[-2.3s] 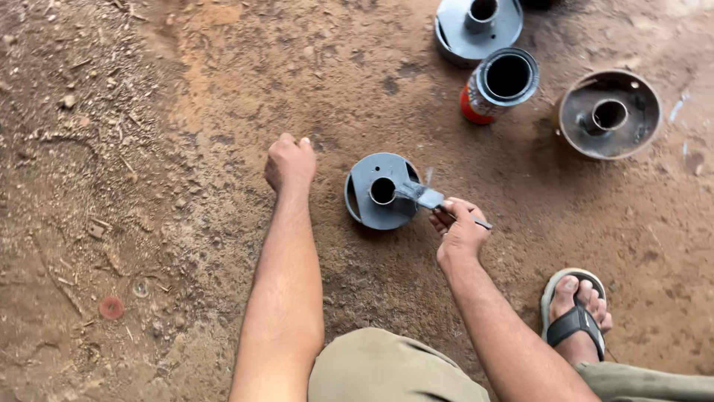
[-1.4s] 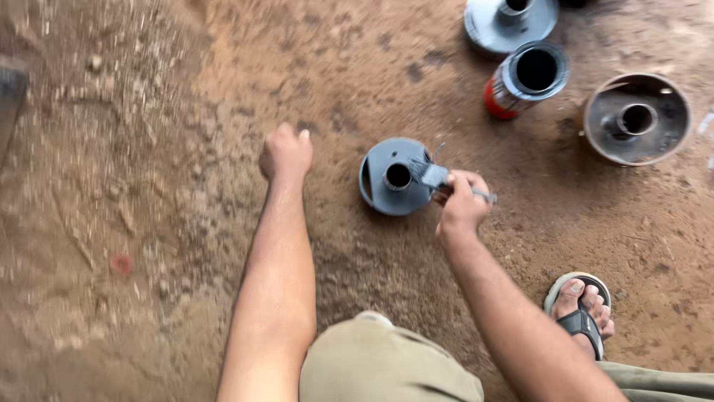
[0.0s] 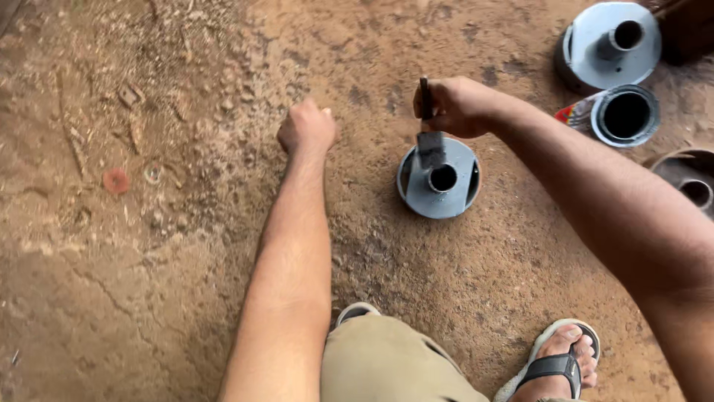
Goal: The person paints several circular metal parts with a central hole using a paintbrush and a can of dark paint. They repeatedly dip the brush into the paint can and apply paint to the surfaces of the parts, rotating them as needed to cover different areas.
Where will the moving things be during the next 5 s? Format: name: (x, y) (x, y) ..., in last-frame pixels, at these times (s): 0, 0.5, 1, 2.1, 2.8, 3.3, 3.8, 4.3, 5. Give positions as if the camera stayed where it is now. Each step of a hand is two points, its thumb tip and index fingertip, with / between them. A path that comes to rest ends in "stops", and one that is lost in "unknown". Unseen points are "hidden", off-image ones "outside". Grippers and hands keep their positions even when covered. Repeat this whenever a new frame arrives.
flat paintbrush with dark handle: (427, 125) (532, 161) (512, 203) (407, 231) (420, 240) (428, 253) (464, 190) (467, 169) (588, 190)
low stool with striped cloth seat: hidden hidden hidden hidden outside outside outside outside (392, 399)
left hand: (326, 111)/(314, 111) (358, 115)/(345, 119) (393, 110)/(381, 111) (329, 111)/(320, 117) (215, 279)/(192, 249) outside/(211, 368) (297, 369)/(299, 326) (308, 322)/(317, 298) (351, 290)/(356, 270)
right hand: (427, 131)/(425, 118) (523, 161)/(523, 154) (519, 199)/(520, 192) (411, 251)/(399, 236) (439, 264)/(411, 251) (452, 286)/(437, 270) (468, 203)/(460, 194) (468, 170)/(463, 159) (579, 201)/(573, 188)

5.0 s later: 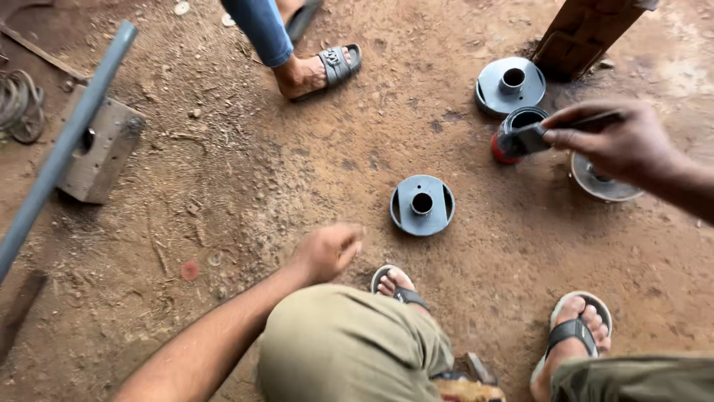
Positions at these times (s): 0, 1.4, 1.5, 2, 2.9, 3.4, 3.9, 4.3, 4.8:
flat paintbrush with dark handle: (558, 131) (428, 230) (438, 206) (404, 179) (436, 127) (452, 129) (446, 132) (434, 148) (423, 218)
round gray metal part with central tube: (422, 205) (418, 181) stops
left hand: (355, 253)/(359, 237) (380, 181)/(379, 178) (382, 182)/(380, 180) (378, 187)/(382, 183) (379, 192)/(383, 182) (386, 188)/(387, 181) (373, 177)/(379, 178) (377, 185)/(385, 178) (379, 181)/(385, 176)
right hand: (551, 143)/(545, 131) (431, 240)/(424, 227) (437, 219)/(434, 206) (414, 188)/(398, 179) (431, 134)/(430, 127) (447, 135)/(447, 125) (436, 140)/(436, 130) (437, 154)/(432, 147) (431, 230)/(422, 215)

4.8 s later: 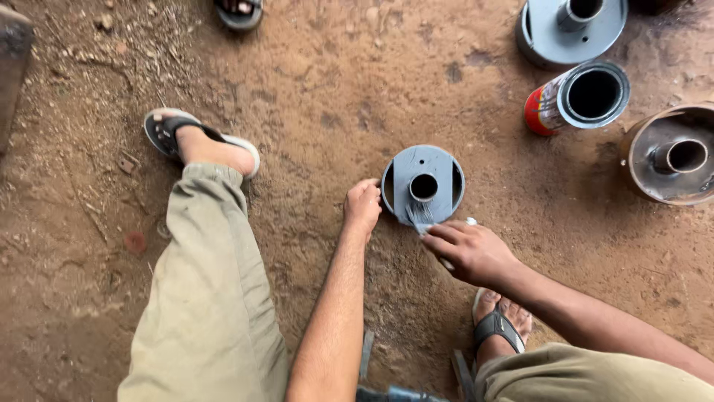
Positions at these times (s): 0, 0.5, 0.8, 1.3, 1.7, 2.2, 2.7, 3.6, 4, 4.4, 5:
flat paintbrush with dark handle: (430, 234) (484, 172) (488, 174) (502, 168) (572, 131) (487, 100) (592, 100) outside outside (666, 104) (629, 88)
round gray metal part with central tube: (423, 186) (417, 185) (417, 188) (435, 183) (435, 186) (424, 190) (412, 161) (380, 96) stops
round metal part with rusty rim and central tube: (677, 155) (677, 155) (677, 155) (677, 155) (677, 155) (677, 155) (677, 155) (677, 155) (673, 183) (561, 218) (455, 189)
left hand: (375, 189)/(381, 182) (379, 186)/(379, 184) (374, 180)/(379, 185) (400, 181)/(407, 181) (436, 191)/(442, 185) (433, 200)/(431, 192) (419, 158)/(417, 150) (521, 167)/(516, 163) (658, 217)/(654, 215) (542, 253)/(537, 250) (458, 233)/(451, 239)
right hand: (439, 247)/(429, 232) (501, 175)/(499, 168) (503, 174)/(502, 168) (517, 168)/(515, 163) (585, 128)/(581, 120) (483, 94)/(480, 95) (602, 88)/(597, 84) outside outside (663, 104)/(666, 96) (623, 92)/(624, 86)

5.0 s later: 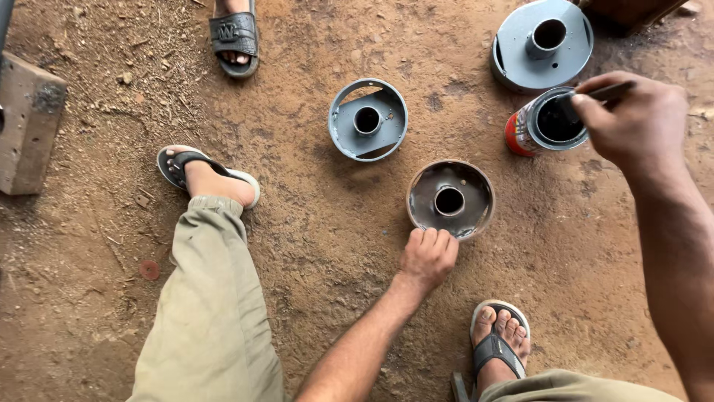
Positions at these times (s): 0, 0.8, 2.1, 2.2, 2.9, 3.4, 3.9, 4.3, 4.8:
flat paintbrush with dark handle: (591, 98) (565, 155) (468, 190) (472, 184) (478, 193) (484, 157) (477, 193) (471, 192) (479, 190)
round metal part with rusty rim and central tube: (450, 201) (441, 179) (446, 186) (444, 185) (446, 192) (448, 190) (451, 197) stops
left hand: (449, 240)/(443, 247) (414, 208)/(405, 203) (402, 191)/(400, 206) (404, 200)/(402, 215) (407, 188)/(401, 201) (410, 175)/(400, 187) (415, 206)/(410, 224) (417, 188)/(406, 200) (419, 206)/(412, 220)
right hand: (586, 102)/(587, 97) (586, 157)/(581, 151) (463, 196)/(463, 186) (464, 196)/(464, 187) (476, 201)/(474, 190) (483, 170)/(478, 160) (476, 205)/(472, 192) (473, 212)/(465, 193) (482, 216)/(473, 194)

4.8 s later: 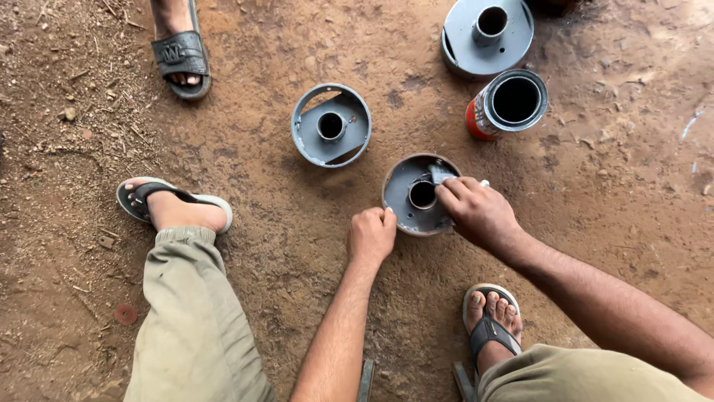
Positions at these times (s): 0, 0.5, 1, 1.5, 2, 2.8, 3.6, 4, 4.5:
flat paintbrush with dark handle: (444, 185) (442, 190) (450, 188) (443, 190) (427, 155) (435, 164) (428, 163) (443, 196) (458, 200)
round metal part with rusty rim and central tube: (422, 195) (423, 198) (425, 200) (424, 201) (410, 190) (405, 189) (405, 189) (406, 190) (406, 198)
left hand: (390, 209)/(385, 223) (391, 207)/(386, 228) (396, 221)/(399, 241) (387, 202)/(382, 216) (374, 171)/(365, 181) (368, 180)/(358, 188) (366, 197)/(361, 206) (371, 204)/(367, 217) (393, 235)/(397, 250)
right hand: (451, 210)/(439, 190) (447, 210)/(437, 193) (453, 209)/(442, 190) (443, 201)/(435, 187) (429, 163)/(418, 153) (434, 166)/(424, 161) (421, 175)/(414, 164) (441, 194)/(438, 184) (455, 206)/(451, 196)

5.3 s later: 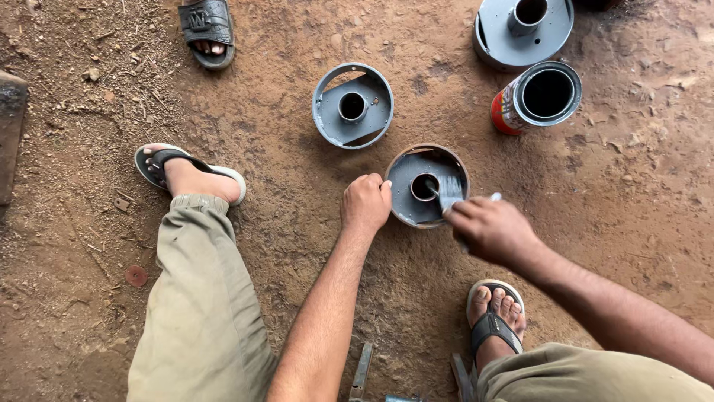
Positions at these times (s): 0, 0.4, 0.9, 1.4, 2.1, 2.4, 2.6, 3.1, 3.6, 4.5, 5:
flat paintbrush with dark handle: (454, 208) (452, 184) (440, 183) (449, 183) (449, 203) (445, 200) (454, 209) (448, 221) (432, 214) (472, 183) (475, 166)
round metal part with rusty rim and central tube: (426, 186) (422, 188) (423, 192) (424, 192) (428, 203) (428, 202) (425, 210) (425, 214) (424, 217) (434, 188) (445, 179)
left hand: (388, 183)/(379, 193) (389, 201)/(381, 212) (387, 197)/(382, 210) (385, 192)/(379, 202) (390, 216)/(383, 228) (390, 198)/(381, 208) (388, 223)/(382, 237) (389, 206)/(378, 214) (390, 233)/(381, 240) (408, 177)/(392, 188) (438, 163)/(415, 170)
right hand: (457, 222)/(450, 208) (450, 203)/(446, 187) (442, 205)/(433, 185) (444, 208)/(438, 192) (453, 230)/(444, 208) (452, 224)/(449, 209) (452, 235)/(450, 218) (453, 246)/(452, 233) (446, 240)/(435, 219) (470, 198)/(467, 182) (471, 179)/(472, 164)

